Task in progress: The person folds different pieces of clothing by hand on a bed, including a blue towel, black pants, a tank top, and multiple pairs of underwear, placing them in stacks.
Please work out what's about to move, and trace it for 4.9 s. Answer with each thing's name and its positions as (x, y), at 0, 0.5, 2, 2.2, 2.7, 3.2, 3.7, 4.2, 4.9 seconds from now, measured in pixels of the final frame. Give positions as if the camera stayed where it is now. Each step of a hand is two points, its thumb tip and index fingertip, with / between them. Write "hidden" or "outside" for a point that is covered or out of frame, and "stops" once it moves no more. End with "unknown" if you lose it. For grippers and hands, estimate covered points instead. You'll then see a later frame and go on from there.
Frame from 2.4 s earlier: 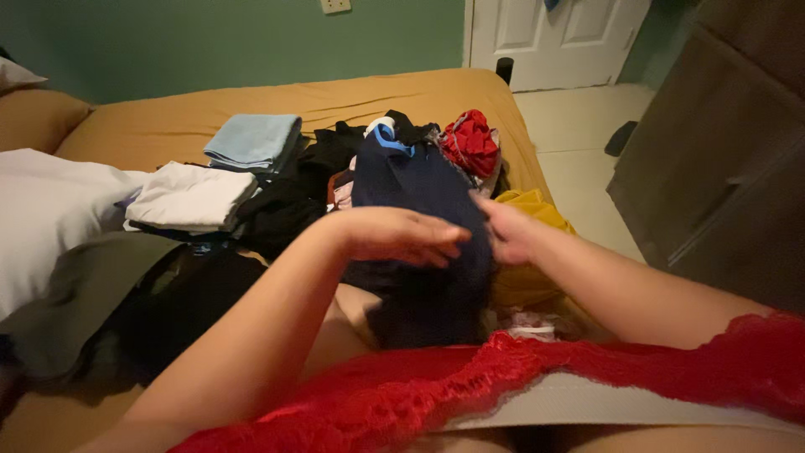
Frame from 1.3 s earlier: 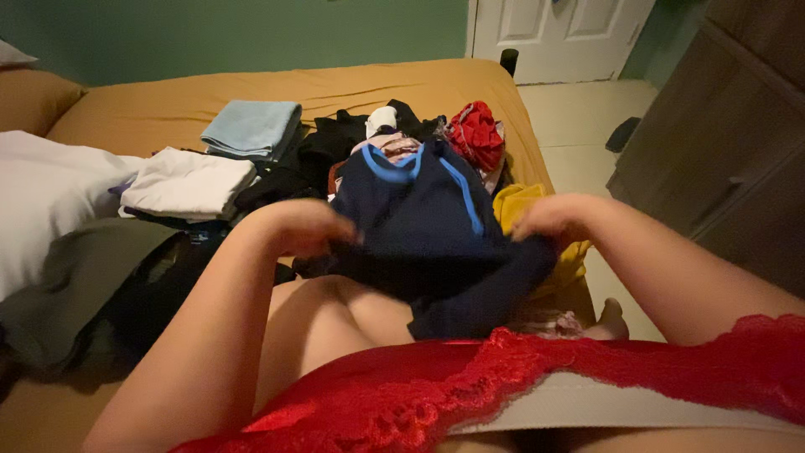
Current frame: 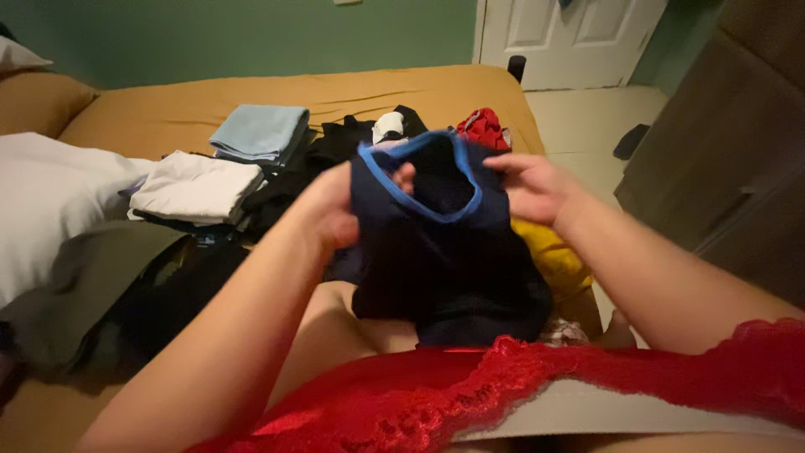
navy tank top with blue trim: (440, 245) (464, 227) (466, 191) (454, 197) (459, 220) (430, 220) (431, 200) (414, 187) (445, 234)
left hand: (383, 163)/(390, 169) (332, 138)/(330, 102) (369, 80)/(369, 61) (361, 98)/(347, 88) (446, 109)/(450, 89) (427, 71)/(420, 85) (357, 35)/(353, 53) (338, 4)/(331, 22) (454, 131)/(451, 135)
right hand: (493, 162)/(468, 161) (557, 121)/(537, 87) (603, 45)/(592, 49) (576, 76)/(562, 70) (485, 102)/(490, 79) (455, 181)/(461, 174) (499, 132)/(486, 137) (518, 134)/(507, 140) (477, 146)/(447, 91)

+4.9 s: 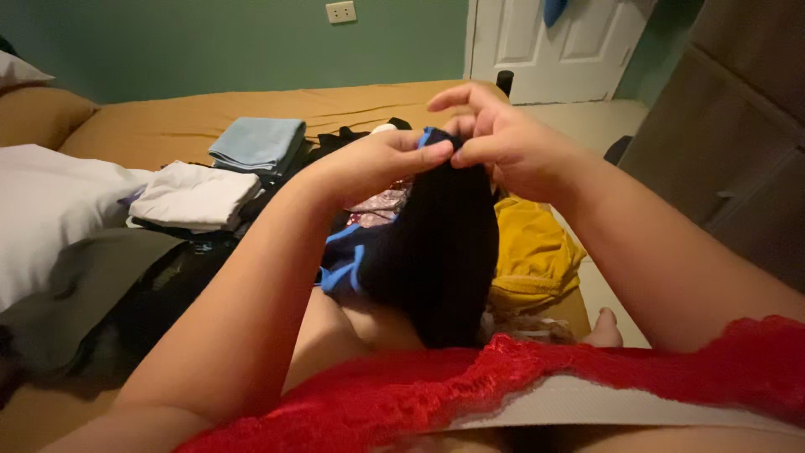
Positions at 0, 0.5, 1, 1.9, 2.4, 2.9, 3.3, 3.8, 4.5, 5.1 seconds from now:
navy tank top with blue trim: (434, 245) (403, 184) (408, 205) (416, 184) (413, 200) (414, 195) (415, 198) (415, 199) (425, 192) (431, 221)
left hand: (441, 147)/(439, 151) (358, 61)/(374, 75) (290, 183)/(294, 165) (222, 226)/(241, 212) (253, 229)/(246, 209) (366, 240)/(366, 228) (354, 252)/(345, 238) (345, 219)/(340, 215) (328, 198)/(335, 203) (346, 231)/(345, 224)
right hand: (462, 161)/(434, 109) (509, 195)/(495, 177) (580, 135)/(565, 133) (605, 200)/(604, 192) (560, 210)/(558, 210) (543, 230)/(546, 233) (549, 221)/(552, 226) (520, 212)/(519, 202) (560, 242)/(552, 226) (595, 295)/(589, 288)

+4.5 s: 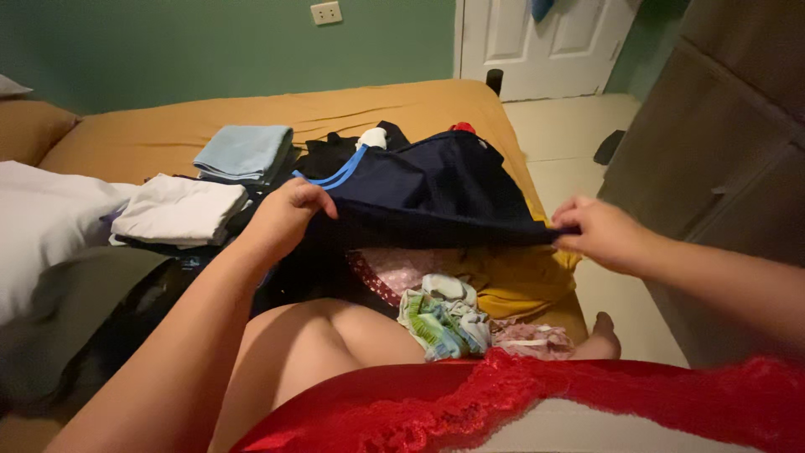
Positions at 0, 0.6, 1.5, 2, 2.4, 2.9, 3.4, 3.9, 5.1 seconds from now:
navy tank top with blue trim: (421, 199) (428, 229) (416, 251) (412, 255) (392, 260) (422, 69) (424, 218) (423, 211) (428, 229)
left hand: (323, 207)/(330, 212) (342, 241)/(340, 234) (210, 321)/(222, 300) (250, 292)/(267, 293) (185, 243)/(197, 247) (161, 1)/(172, 1) (270, 251)/(275, 261) (248, 208)/(255, 213) (263, 266)/(254, 272)
right hand: (559, 248)/(551, 232) (596, 303)/(590, 294) (626, 288)/(597, 289) (533, 272)/(532, 265) (595, 188)/(586, 186) outside (575, 265)/(570, 263) (599, 206)/(591, 209) (561, 247)/(568, 255)

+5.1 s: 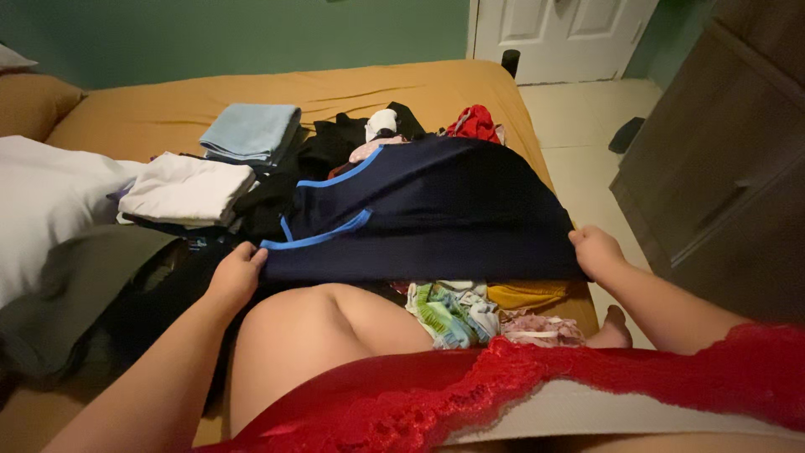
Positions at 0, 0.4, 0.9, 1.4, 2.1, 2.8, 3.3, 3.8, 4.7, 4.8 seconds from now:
navy tank top with blue trim: (434, 214) (433, 216) (431, 217) (437, 211) (437, 211) (437, 211) (436, 212) (436, 214) (437, 242) (438, 244)
left hand: (267, 252)/(258, 258) (363, 238)/(359, 228) (361, 207)/(354, 189) (392, 246)/(398, 207) (395, 246)/(402, 208) (388, 240)/(388, 202) (379, 175)/(372, 161) (382, 160)/(377, 151) (371, 244)/(376, 236) (366, 252)/(373, 245)
right hand: (571, 232)/(578, 240) (503, 254)/(504, 229) (531, 244)/(545, 219) (509, 253)/(518, 222) (513, 247)/(523, 220) (529, 252)/(535, 225) (524, 186)/(525, 183) (491, 163)/(482, 143) (561, 243)/(549, 237) (560, 243)/(549, 237)

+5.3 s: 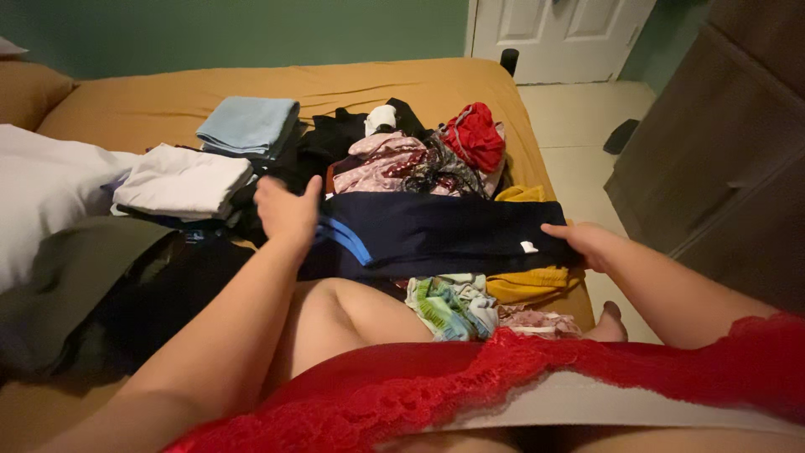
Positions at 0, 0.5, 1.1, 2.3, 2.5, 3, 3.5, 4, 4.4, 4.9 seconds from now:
navy tank top with blue trim: (434, 235) (425, 237) (496, 188) (503, 212) (474, 206) (429, 209) (435, 213) (436, 216) (442, 212) (420, 189)
left hand: (314, 182)/(276, 187) (286, 192)/(281, 218) (328, 184)/(330, 151) (427, 185)/(429, 179) (378, 145)/(423, 163) (379, 183)/(383, 172) (421, 217)/(413, 179) (419, 225)/(407, 182) (417, 215)/(403, 178) (350, 142)/(423, 158)
right hand: (546, 230)/(555, 247) (549, 222)/(541, 224) (671, 149)/(653, 150) (624, 134)/(610, 138) (489, 150)/(476, 150) (504, 201)/(499, 193) (489, 210)/(485, 212) (491, 204)/(497, 190) (483, 206)/(472, 205) (482, 222)/(429, 200)

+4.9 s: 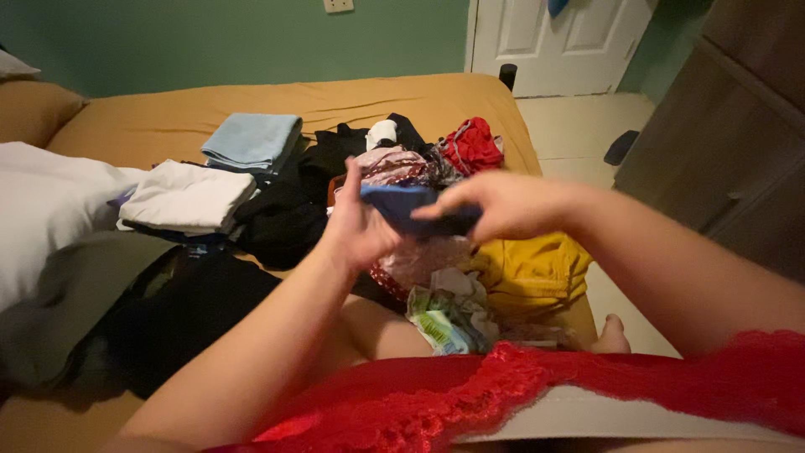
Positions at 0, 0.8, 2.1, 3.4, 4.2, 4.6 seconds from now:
navy tank top with blue trim: (415, 210) (291, 180) (163, 204) (177, 184) stops
black lace underwear: (443, 170) (443, 170) (443, 170) (450, 195) (454, 229) (450, 239)
left hand: (348, 162)/(420, 177) (254, 148)/(291, 139) (116, 207)/(48, 216) (432, 226)/(424, 186) (362, 202)/(361, 213) (405, 202)/(388, 217)
right hand: (478, 239)/(425, 218) (372, 196)/(394, 215) (222, 208)/(228, 207) (453, 218)/(452, 209) (547, 217)/(529, 227) (497, 230)/(494, 223)

